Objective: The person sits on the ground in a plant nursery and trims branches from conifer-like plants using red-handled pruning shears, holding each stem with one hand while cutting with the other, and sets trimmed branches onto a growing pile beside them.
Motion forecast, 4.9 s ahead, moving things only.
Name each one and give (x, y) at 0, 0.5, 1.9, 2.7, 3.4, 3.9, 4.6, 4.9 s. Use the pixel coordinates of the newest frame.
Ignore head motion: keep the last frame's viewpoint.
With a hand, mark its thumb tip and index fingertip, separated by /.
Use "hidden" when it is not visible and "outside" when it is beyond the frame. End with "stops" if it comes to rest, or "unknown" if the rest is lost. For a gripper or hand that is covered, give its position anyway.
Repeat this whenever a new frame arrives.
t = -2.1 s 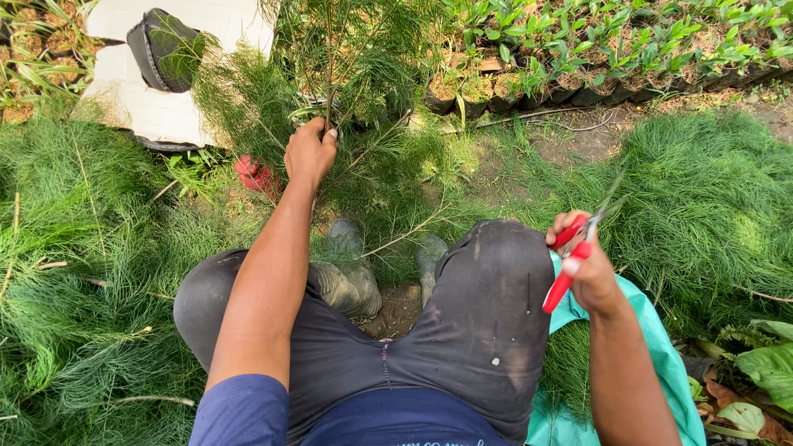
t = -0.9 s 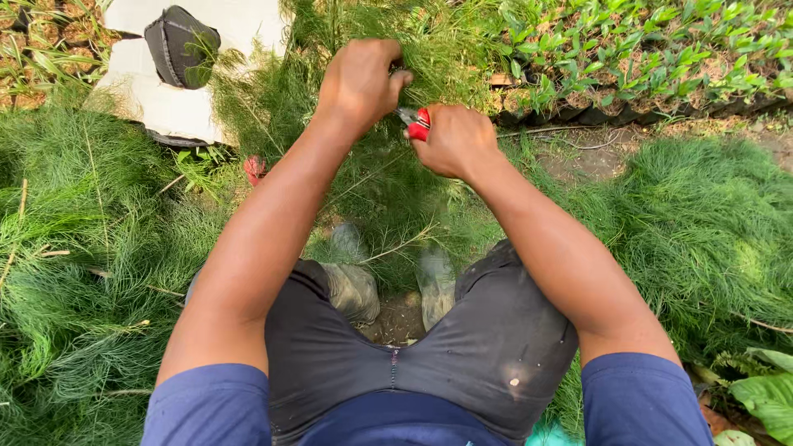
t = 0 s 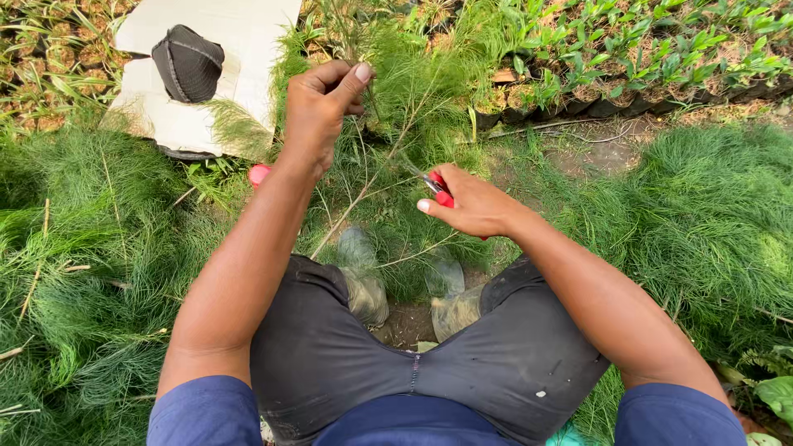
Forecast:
red-handled pruning shears: (435, 187) (433, 172) (446, 173) (454, 154) (439, 165) (444, 166) (457, 145) (457, 137)
bunch of green conifer sprigs: (353, 43) (367, 61) (365, 82) (411, 91) (379, 78) (384, 82) (395, 82) (411, 91)
left hand: (366, 67)/(368, 81) (391, 96)/(381, 105) (375, 100)/(380, 95) (401, 120)/(404, 131) (387, 107)/(369, 122) (388, 112)/(376, 120) (390, 111)/(387, 115) (405, 125)/(403, 129)
right hand: (420, 204)/(436, 182) (411, 181)/(445, 187) (426, 184)/(459, 187) (426, 150)/(448, 144) (414, 177)/(455, 184) (421, 178)/(459, 180) (431, 167)/(463, 132) (429, 143)/(460, 130)

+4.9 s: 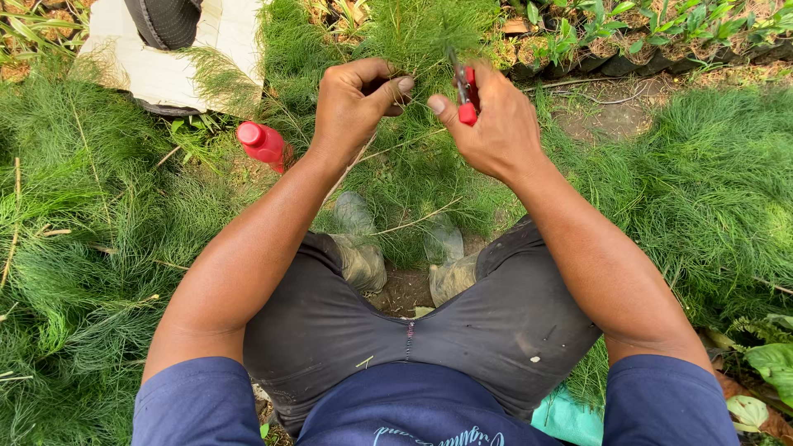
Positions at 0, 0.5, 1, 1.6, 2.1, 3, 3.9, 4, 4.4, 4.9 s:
red-handled pruning shears: (465, 94) (445, 131) (465, 109) (467, 100) (505, 67) (561, 45) (547, 38) (526, 52) (511, 54) (510, 58)
bunch of green conifer sprigs: (415, 40) (388, 34) (380, 40) (387, 52) (412, 68) (426, 83) (416, 66) (414, 60) (415, 61) (380, 39)
left hand: (408, 80)/(406, 85) (380, 57)/(383, 52) (378, 64)/(383, 63) (391, 91)/(395, 90) (407, 115)/(410, 119) (416, 139)/(419, 141) (406, 112)/(405, 118) (403, 103)/(404, 109) (408, 109)/(407, 114) (382, 75)/(391, 72)
right hand: (434, 101)/(468, 87) (414, 129)/(436, 105) (438, 114)/(453, 102) (434, 92)/(462, 66) (468, 64)/(488, 52) (539, 19)/(556, 20) (521, 51)/outside (513, 61)/outside (477, 55)/(517, 55) (482, 80)/(522, 33)

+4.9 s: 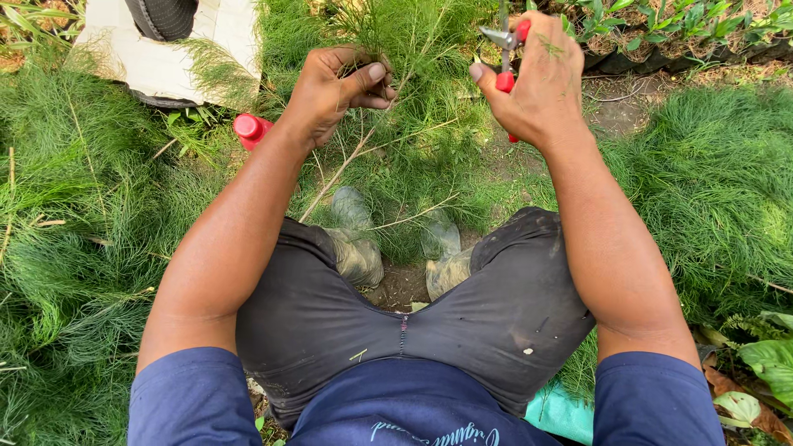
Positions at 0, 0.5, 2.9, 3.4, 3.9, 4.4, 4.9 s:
red-handled pruning shears: (508, 52) (480, 50) hidden hidden (537, 46) (482, 48) (477, 92)
bunch of green conifer sprigs: (378, 31) (408, 52) (440, 97) (438, 96) (419, 52) (421, 56) (382, 37)
left hand: (380, 68)/(389, 65) (400, 89)/(406, 88) (420, 136)/(421, 140) (420, 138)/(423, 140) (409, 95)/(408, 99) (412, 100)/(410, 105) (379, 62)/(384, 53)
right hand: (480, 74)/(521, 27) (453, 49)/(488, 56) unknown

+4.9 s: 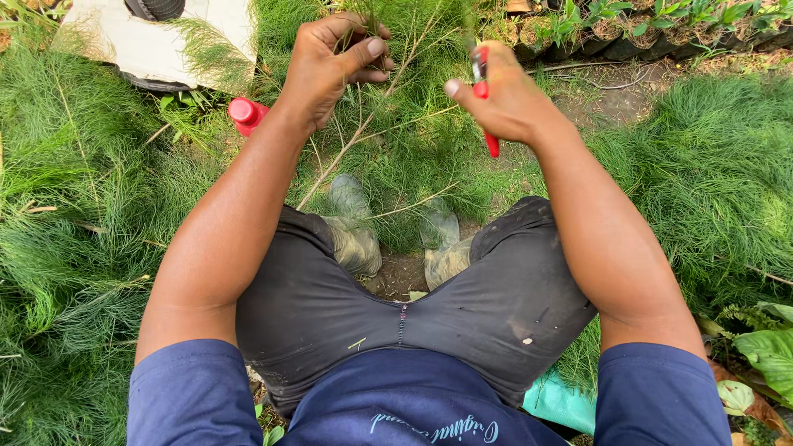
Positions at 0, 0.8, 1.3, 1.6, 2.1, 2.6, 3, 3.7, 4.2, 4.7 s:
red-handled pruning shears: (480, 77) (472, 62) (485, 58) (464, 66) (461, 72) (473, 62) (474, 61) (451, 81) (437, 92) (435, 94)
bunch of green conifer sprigs: (382, 17) (391, 22) (389, 21) (382, 18) (410, 27) (415, 32) (410, 30) (367, 22) (366, 25) (370, 33)
left hand: (379, 43)/(384, 35) (391, 48)/(397, 40) (388, 48)/(393, 41) (385, 43)/(393, 36) (407, 63)/(415, 57) (418, 74)/(423, 52) (410, 70)/(427, 54) (382, 32)/(390, 30) (382, 35)/(367, 10) (389, 39)/(373, 14)
right hand: (449, 82)/(481, 53) (437, 55)/(470, 27) (476, 24)/(467, 40) (423, 81)/(431, 73) (415, 85)/(433, 73) (424, 73)/(445, 55) (422, 78)/(442, 59) (417, 90)/(445, 86) (408, 106)/(449, 121) (406, 103)/(435, 126)

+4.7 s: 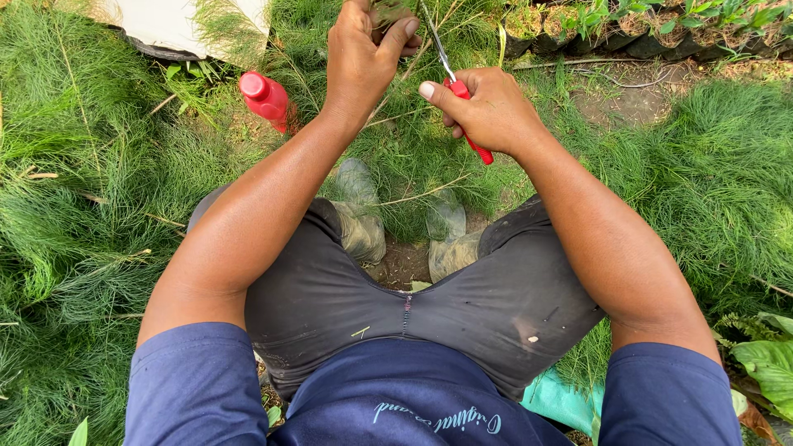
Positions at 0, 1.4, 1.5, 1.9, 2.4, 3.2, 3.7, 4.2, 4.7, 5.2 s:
red-handled pruning shears: (454, 82) (478, 40) (489, 28) (543, 30) (503, 79) (544, 57) (524, 49) (637, 215) (594, 384) (708, 294)
bunch of green conifer sprigs: (390, 12) (409, 12) (411, 13) (411, 12) (407, 19) (406, 25) (460, 27) (524, 219) (561, 333) (579, 341)
left hand: (410, 21)/outside (409, 23)/(410, 26) (414, 28)/(413, 33) (412, 25)/(412, 28) (406, 41)/(409, 33) (402, 49)/(406, 38) (458, 46)/(462, 45) (481, 90)/(483, 72) (367, 78)/(366, 72) (346, 83)/(343, 86)
right hand: (424, 90)/(451, 115) (450, 61)/(499, 23) (457, 43)/(501, 20) (512, 23)/(530, 21) (471, 93)/(476, 61) (532, 15)/(520, 36) (486, 43)/(492, 28) (627, 179)/(646, 186) (577, 385)/(601, 393) (664, 293)/(687, 299)

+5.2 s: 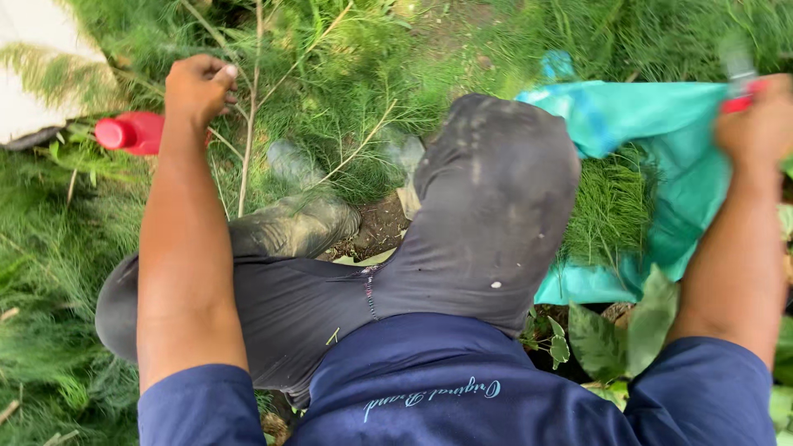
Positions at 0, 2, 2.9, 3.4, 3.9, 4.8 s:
red-handled pruning shears: (741, 89) outside outside outside outside outside
right hand: (687, 112)/(717, 106) outside outside outside outside (324, 14)/outside

